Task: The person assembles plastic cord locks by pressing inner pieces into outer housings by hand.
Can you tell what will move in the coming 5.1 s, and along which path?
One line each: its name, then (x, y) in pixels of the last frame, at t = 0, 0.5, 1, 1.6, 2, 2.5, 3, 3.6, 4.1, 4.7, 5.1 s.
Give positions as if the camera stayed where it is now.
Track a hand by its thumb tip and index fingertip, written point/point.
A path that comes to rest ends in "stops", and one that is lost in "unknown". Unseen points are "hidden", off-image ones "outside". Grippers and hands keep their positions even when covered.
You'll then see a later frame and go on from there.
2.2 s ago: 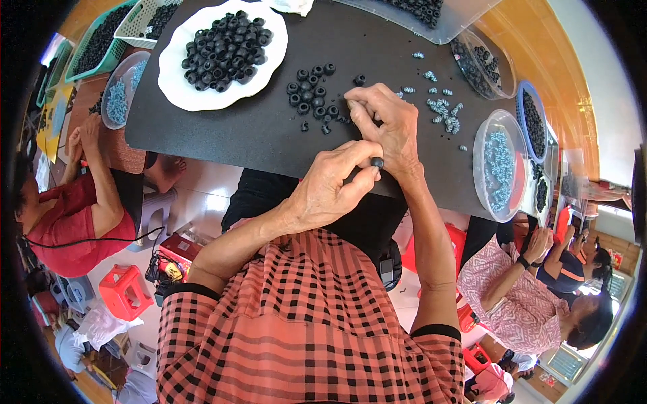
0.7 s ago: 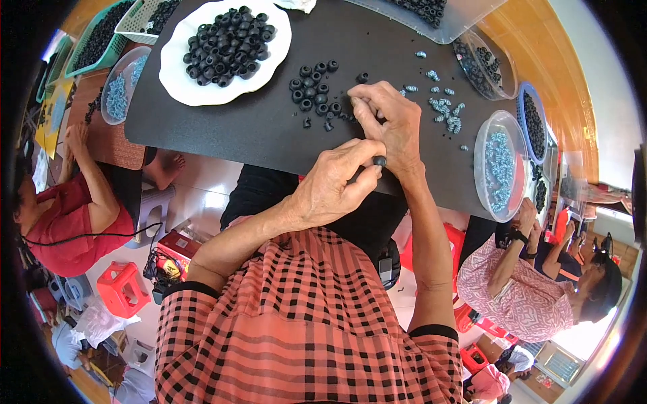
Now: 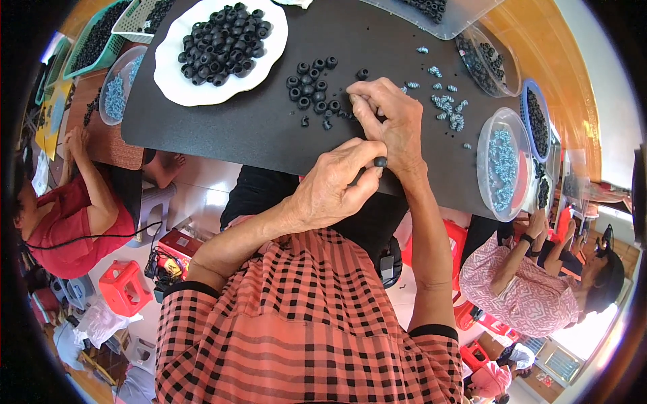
black cord lock housing: (380, 162) (382, 164) (380, 163) (371, 144) (368, 144) (371, 149) (377, 148) (376, 145) (379, 148) (365, 157) (374, 164)
left hand: (372, 172)/(382, 154) (373, 174)/(382, 155) (372, 172)/(382, 154) (364, 153)/(377, 142) (361, 149)/(372, 142) (364, 155)/(374, 147) (372, 155)/(381, 149) (372, 152)/(380, 150) (369, 154)/(381, 145) (354, 165)/(366, 157) (364, 171)/(378, 159)
right hand: (356, 100)/(353, 90) (357, 100)/(354, 89) (355, 99)/(353, 90) (356, 99)/(354, 89) (354, 98)/(353, 88) (354, 96)/(353, 88) (357, 90)/(355, 84) (355, 90)/(355, 85) (361, 88)/(361, 78) (358, 97)/(354, 89) (360, 109)/(354, 102)

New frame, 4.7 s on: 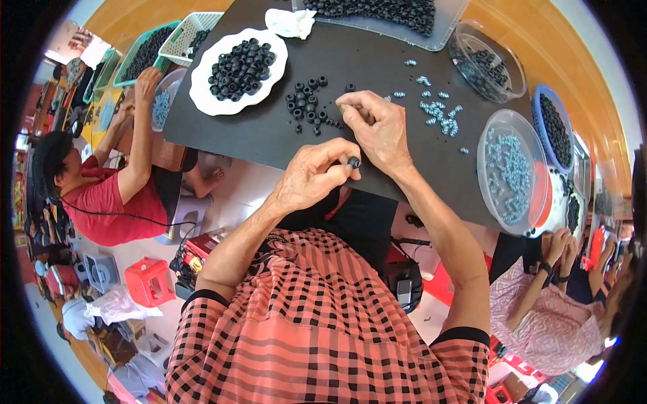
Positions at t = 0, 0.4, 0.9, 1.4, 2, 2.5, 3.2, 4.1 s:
left hand: (344, 169)/(356, 162) (350, 173)/(364, 162) (353, 162)/(366, 152) (347, 159)/(361, 148) (346, 158)/(359, 150) (351, 156)/(362, 148) (354, 167)/(364, 157) (355, 169)/(365, 159)
right hand: (346, 108)/(343, 102) (348, 119)/(343, 113) (352, 108)/(347, 103) (347, 109)/(343, 104) (346, 108)/(343, 104) (354, 112)/(350, 108) (383, 24)/(377, 14) (382, 18)/(376, 13)

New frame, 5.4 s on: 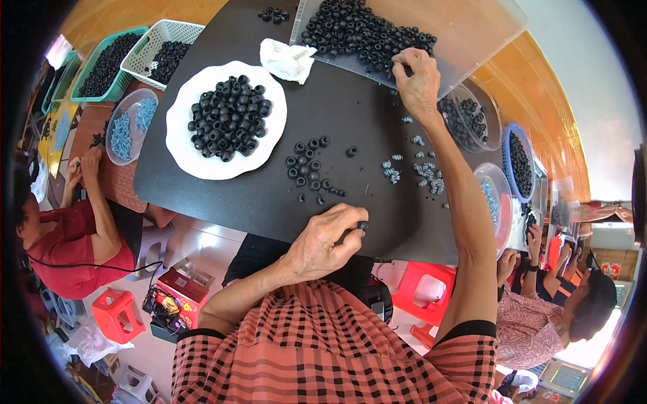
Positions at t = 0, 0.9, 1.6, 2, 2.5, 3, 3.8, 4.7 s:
right hand: (398, 64)/(396, 60) (423, 110)/(422, 107) (375, 90)/(379, 80) (391, 69)/(392, 66) (381, 108)/(381, 94) (380, 112)/(377, 96) (387, 96)/(384, 84) (368, 78)/(363, 67)

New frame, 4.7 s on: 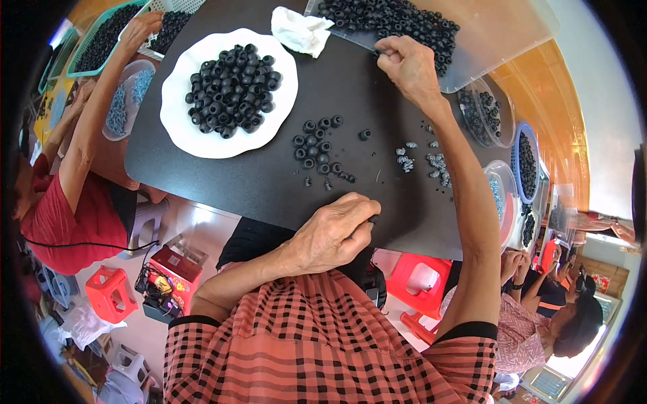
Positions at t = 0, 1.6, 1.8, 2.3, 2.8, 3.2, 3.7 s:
black cord lock housing: (373, 218) (361, 205) (353, 205) (333, 200) (340, 198) (351, 196) (350, 194)
black cord lock housing: (378, 53) (382, 129) (374, 151) (369, 164) hidden hidden hidden
small black inner piece: hidden hidden hidden hidden (372, 160) (360, 184) (360, 193)
left hand: (365, 224)/(375, 212) (354, 214)/(363, 203) (348, 213)/(356, 205) (328, 206)/(338, 196) (336, 205)/(345, 195) (346, 199)/(359, 194) (344, 199)/(357, 191)
right hand: (385, 58)/(381, 46) (386, 126)/(375, 120) (378, 151)/(373, 146) (377, 179)/(378, 160) (374, 164)/(369, 152) (370, 181)/(364, 173) (367, 193)/(361, 184)

